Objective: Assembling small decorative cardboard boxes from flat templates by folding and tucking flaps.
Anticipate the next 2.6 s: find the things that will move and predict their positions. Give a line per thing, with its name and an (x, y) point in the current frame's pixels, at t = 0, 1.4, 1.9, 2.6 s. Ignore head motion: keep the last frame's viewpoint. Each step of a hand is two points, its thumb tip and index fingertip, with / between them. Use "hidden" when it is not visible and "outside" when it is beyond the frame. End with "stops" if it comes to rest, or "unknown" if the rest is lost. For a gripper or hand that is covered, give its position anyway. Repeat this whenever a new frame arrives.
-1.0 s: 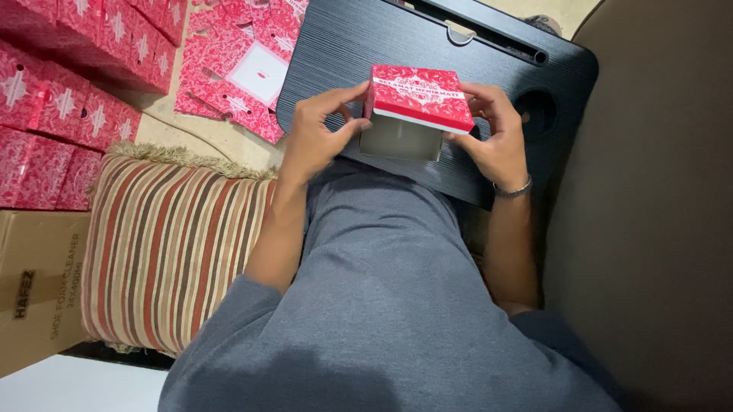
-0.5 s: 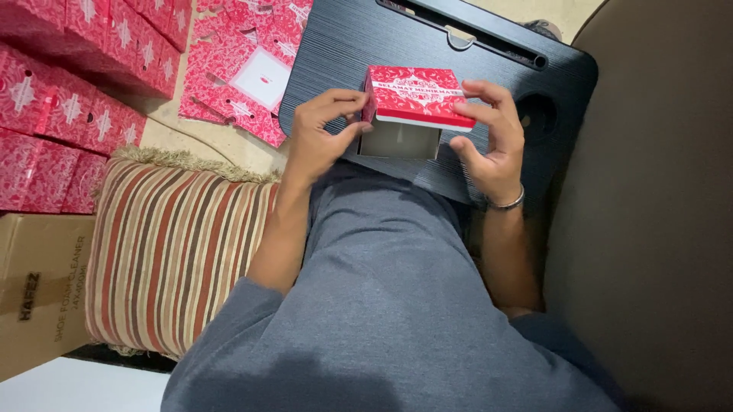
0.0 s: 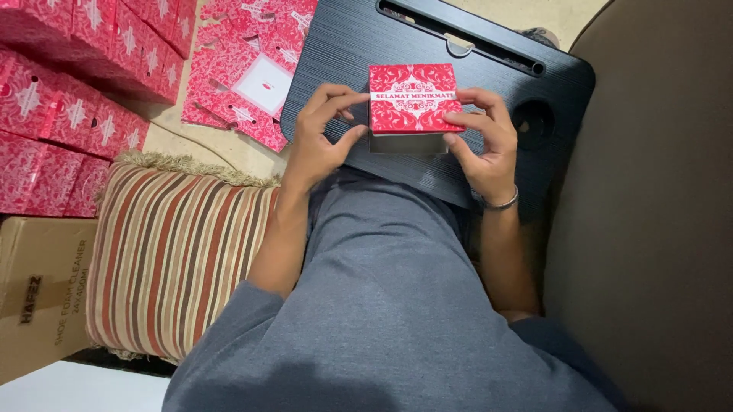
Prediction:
red patterned cardboard gift box: (411, 105) (406, 85) (405, 82) (396, 92)
left hand: (369, 123)/(369, 96) (375, 129)/(372, 128) (379, 129)/(363, 90) (381, 150)/(356, 64)
right hand: (447, 132)/(448, 113) (431, 126)/(432, 114) (433, 123)/(433, 107) (429, 131)/(430, 112)

